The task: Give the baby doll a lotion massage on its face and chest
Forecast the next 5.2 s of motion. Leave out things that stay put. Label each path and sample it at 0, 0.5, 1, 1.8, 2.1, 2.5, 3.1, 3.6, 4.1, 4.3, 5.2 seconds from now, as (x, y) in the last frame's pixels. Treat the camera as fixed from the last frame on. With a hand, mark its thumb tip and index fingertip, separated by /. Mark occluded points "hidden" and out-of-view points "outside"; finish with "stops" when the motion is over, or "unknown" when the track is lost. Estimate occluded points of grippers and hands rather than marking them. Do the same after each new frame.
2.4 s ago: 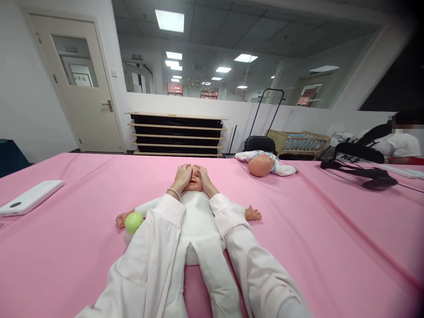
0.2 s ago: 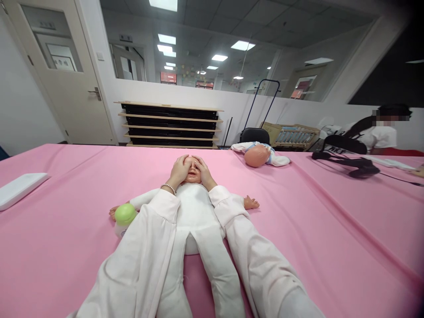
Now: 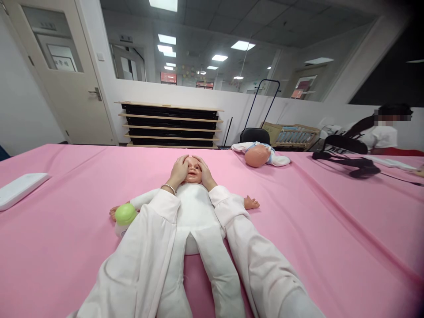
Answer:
left hand: (187, 160)/(189, 155) (187, 159)/(189, 155) (186, 160)/(190, 155) (186, 160)/(189, 155) (191, 162)/(189, 155) (181, 163)/(185, 156) (196, 181)/(186, 161) (194, 178)/(184, 161) (194, 178)/(181, 160) (190, 175)/(183, 161) (190, 177)/(183, 161)
right hand: (197, 162)/(193, 157) (198, 163)/(193, 157) (198, 163)/(193, 157) (198, 162)/(193, 157) (196, 163)/(193, 157) (199, 165)/(194, 156) (193, 181)/(200, 163) (194, 178)/(198, 163) (194, 178)/(198, 164) (198, 173)/(198, 163) (197, 175)/(198, 164)

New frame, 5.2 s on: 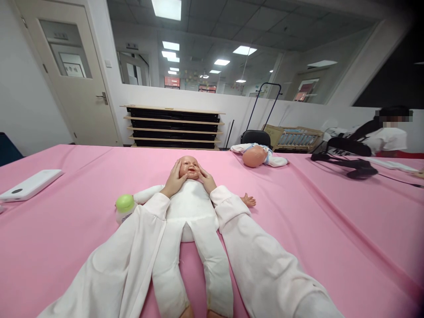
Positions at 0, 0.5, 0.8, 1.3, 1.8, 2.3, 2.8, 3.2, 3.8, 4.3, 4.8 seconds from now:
left hand: (189, 174)/(183, 160) (189, 174)/(182, 160) (187, 173)/(182, 161) (190, 175)/(180, 160) (190, 174)/(181, 160) (192, 177)/(182, 161) (180, 172)/(180, 162) (174, 200)/(181, 188) (163, 233)/(176, 220) (163, 232)/(174, 217) (163, 231)/(173, 217)
right hand: (194, 172)/(196, 163) (195, 172)/(196, 163) (195, 172)/(196, 163) (192, 174)/(196, 162) (192, 174)/(196, 163) (190, 176)/(196, 163) (197, 169)/(195, 164) (203, 182)/(200, 173) (212, 216)/(201, 210) stops

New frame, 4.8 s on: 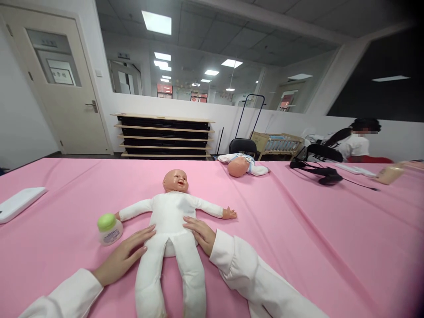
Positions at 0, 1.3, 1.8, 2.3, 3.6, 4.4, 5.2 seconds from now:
left hand: (147, 247)/(157, 232) (121, 225)/(106, 211) unknown
right hand: (193, 232)/(183, 226) (159, 219)/(142, 230) (156, 222)/(141, 232) (155, 222)/(140, 232) (152, 231)/(132, 246) (180, 217)/(159, 224) (176, 209)/(169, 207)

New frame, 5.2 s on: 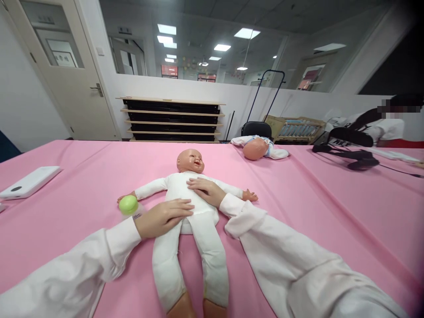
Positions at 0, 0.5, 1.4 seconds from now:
left hand: (185, 217)/(196, 215) (192, 200)/(199, 199) (202, 211)/(211, 214)
right hand: (193, 189)/(185, 188) (182, 181)/(179, 181) (180, 187)/(176, 189)

